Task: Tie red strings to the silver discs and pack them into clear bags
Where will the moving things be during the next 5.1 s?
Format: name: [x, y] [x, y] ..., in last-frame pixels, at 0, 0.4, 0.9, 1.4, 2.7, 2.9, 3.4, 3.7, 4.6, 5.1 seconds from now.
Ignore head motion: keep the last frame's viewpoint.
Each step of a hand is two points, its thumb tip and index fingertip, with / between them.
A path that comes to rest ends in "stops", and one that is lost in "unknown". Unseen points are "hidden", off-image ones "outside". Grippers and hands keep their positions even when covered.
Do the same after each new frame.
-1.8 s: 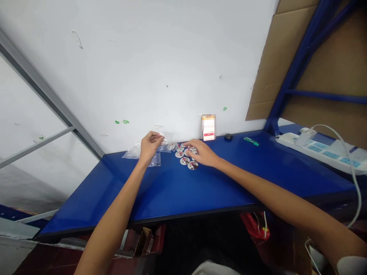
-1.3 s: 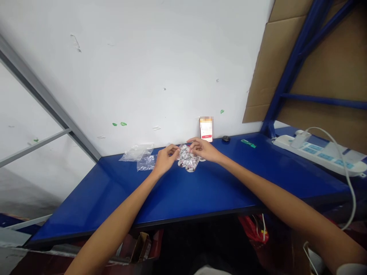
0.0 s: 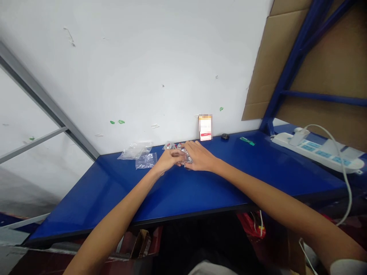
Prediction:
small clear plastic bag: [185, 154] [184, 155] [186, 155] [189, 150] [184, 150] [185, 150] [184, 151] [183, 154] [195, 147] [190, 152]
silver disc with red string: hidden hidden [180, 160] [180, 160] [175, 148] [176, 147] [182, 150] [184, 155] [196, 150] [194, 157]
silver disc with red string: [189, 166] [189, 166] [189, 166] [189, 166] [189, 166] [189, 166] [189, 166] [189, 166] [189, 165] [172, 143]
left hand: [187, 157]/[186, 157] [186, 157]/[182, 163] [181, 156]/[180, 164] [183, 162]/[184, 159] [180, 148]/[177, 144] [180, 147]/[174, 142] [182, 150]/[179, 148] [184, 150]/[175, 153] [192, 167]/[194, 165] [173, 143]/[169, 140]
right hand: [186, 162]/[181, 150] [185, 163]/[180, 153] [187, 161]/[187, 154] [192, 155]/[191, 149] [189, 157]/[190, 149] [189, 156]/[190, 149] [188, 157]/[189, 150] [185, 160]/[186, 153] [193, 142]/[190, 146] [188, 160]/[187, 157]

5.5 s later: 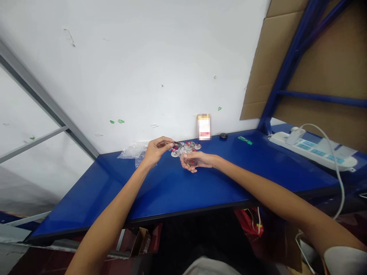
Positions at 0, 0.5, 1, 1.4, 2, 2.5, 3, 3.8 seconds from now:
small clear plastic bag: [189, 158] [188, 159] [187, 158] [187, 157] [189, 159] [182, 148] [181, 154] [181, 154]
silver disc with red string: [192, 162] [192, 162] [192, 162] [191, 160] [193, 161] [184, 153] [182, 158] [182, 156]
silver disc with red string: [175, 144] [177, 151] [181, 155] [185, 156] [190, 160] [181, 153] stops
left hand: [174, 145]/[173, 143] [177, 151]/[176, 150] [181, 154]/[181, 154] [180, 153]/[185, 158] [185, 156]/[186, 160] [176, 144]/[174, 141] [176, 147]/[178, 146] [178, 148]/[180, 148]
right hand: [183, 157]/[184, 164] [184, 155]/[186, 165] [183, 158]/[184, 165] [184, 154]/[184, 163] [185, 149]/[184, 159] [184, 149]/[182, 146] [184, 147]/[182, 147] [184, 150]/[182, 149]

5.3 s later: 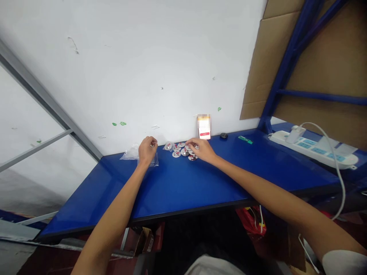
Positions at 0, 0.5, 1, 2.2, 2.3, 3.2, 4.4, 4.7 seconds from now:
small clear plastic bag: [150, 160] [150, 160] [146, 160] [171, 144] [177, 145] [187, 147] [183, 148] [184, 147]
silver disc with red string: [176, 154] [176, 154] [176, 156] [183, 162] [183, 162] [183, 162] [176, 148] [177, 149]
left hand: [156, 143]/[158, 143] [164, 146]/[165, 147] [154, 163]/[156, 156] [167, 141]/[167, 143] [172, 143]/[170, 144] [184, 158]/[183, 160] [179, 148]/[176, 144] [178, 147]/[174, 146]
right hand: [190, 145]/[185, 145] [188, 151]/[184, 152] [181, 160]/[175, 159] [183, 152]/[181, 140] [182, 156]/[182, 135] [191, 149]/[187, 147] [188, 155]/[183, 141] [188, 154]/[183, 141]

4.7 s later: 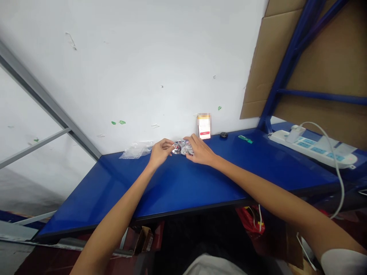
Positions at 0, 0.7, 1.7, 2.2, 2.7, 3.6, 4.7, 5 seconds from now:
small clear plastic bag: [185, 147] [191, 151] [189, 158] [189, 155] [187, 155] [191, 142] [186, 148] [185, 149]
silver disc with red string: [177, 148] [177, 146] [180, 151] [188, 153] [188, 156] [192, 144] [189, 149] [189, 151]
left hand: [177, 146]/[174, 145] [174, 145]/[172, 142] [178, 147]/[179, 145] [180, 149]/[186, 149] [181, 151]/[183, 148] [181, 154]/[183, 149] [176, 145]/[175, 145] [176, 146]/[175, 145]
right hand: [187, 153]/[183, 140] [188, 148]/[183, 146] [185, 163]/[178, 159] [185, 161]/[178, 154] [189, 163]/[180, 155] [193, 150]/[191, 141] [190, 156]/[186, 145] [190, 157]/[185, 145]

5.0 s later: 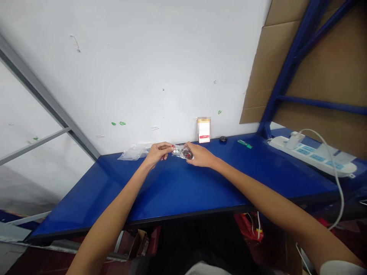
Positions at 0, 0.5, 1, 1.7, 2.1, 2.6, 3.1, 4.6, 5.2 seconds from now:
silver disc with red string: [188, 154] [188, 154] [188, 154] [185, 153] [181, 157] [180, 156] [184, 158] hidden hidden
silver disc with red string: [175, 150] [181, 152] [184, 153] [183, 154] [180, 157] [178, 156] [182, 158] hidden hidden
left hand: [175, 149]/[174, 148] [178, 152]/[174, 150] [179, 152]/[174, 150] [180, 151]/[180, 149] [179, 150]/[179, 149] [177, 148]/[175, 142] [181, 153]/[182, 153] [182, 163]/[182, 159] [181, 164]/[181, 162]
right hand: [188, 160]/[184, 148] [188, 160]/[184, 149] [188, 160]/[184, 148] [180, 158]/[182, 149] [182, 150]/[184, 151] [183, 149]/[187, 149] [182, 152]/[184, 147] [181, 159]/[182, 157] [185, 165]/[182, 160]

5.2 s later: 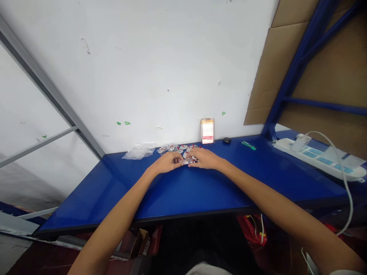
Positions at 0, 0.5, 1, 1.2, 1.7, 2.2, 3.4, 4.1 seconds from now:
small clear plastic bag: [188, 160] [185, 159] [184, 158] [183, 158] [188, 157] [184, 158] [163, 155] [162, 156]
silver disc with red string: hidden hidden hidden [183, 162] [184, 161] [185, 159] [163, 156] [163, 157]
silver disc with red string: hidden hidden hidden [181, 162] [182, 161] [183, 160] [162, 156] [161, 157]
left hand: [185, 164]/[185, 162] [184, 161]/[184, 160] [183, 156]/[183, 154] [183, 154]/[182, 152] [186, 158]/[187, 154] [184, 155]/[183, 158] [163, 149]/[161, 149] [152, 152]/[149, 145]
right hand: [189, 166]/[186, 160] [187, 158]/[187, 159] [185, 157]/[186, 154] [185, 156]/[185, 154] [187, 151]/[187, 149] [187, 155]/[186, 154] [192, 152]/[190, 151] [190, 155]/[188, 156]

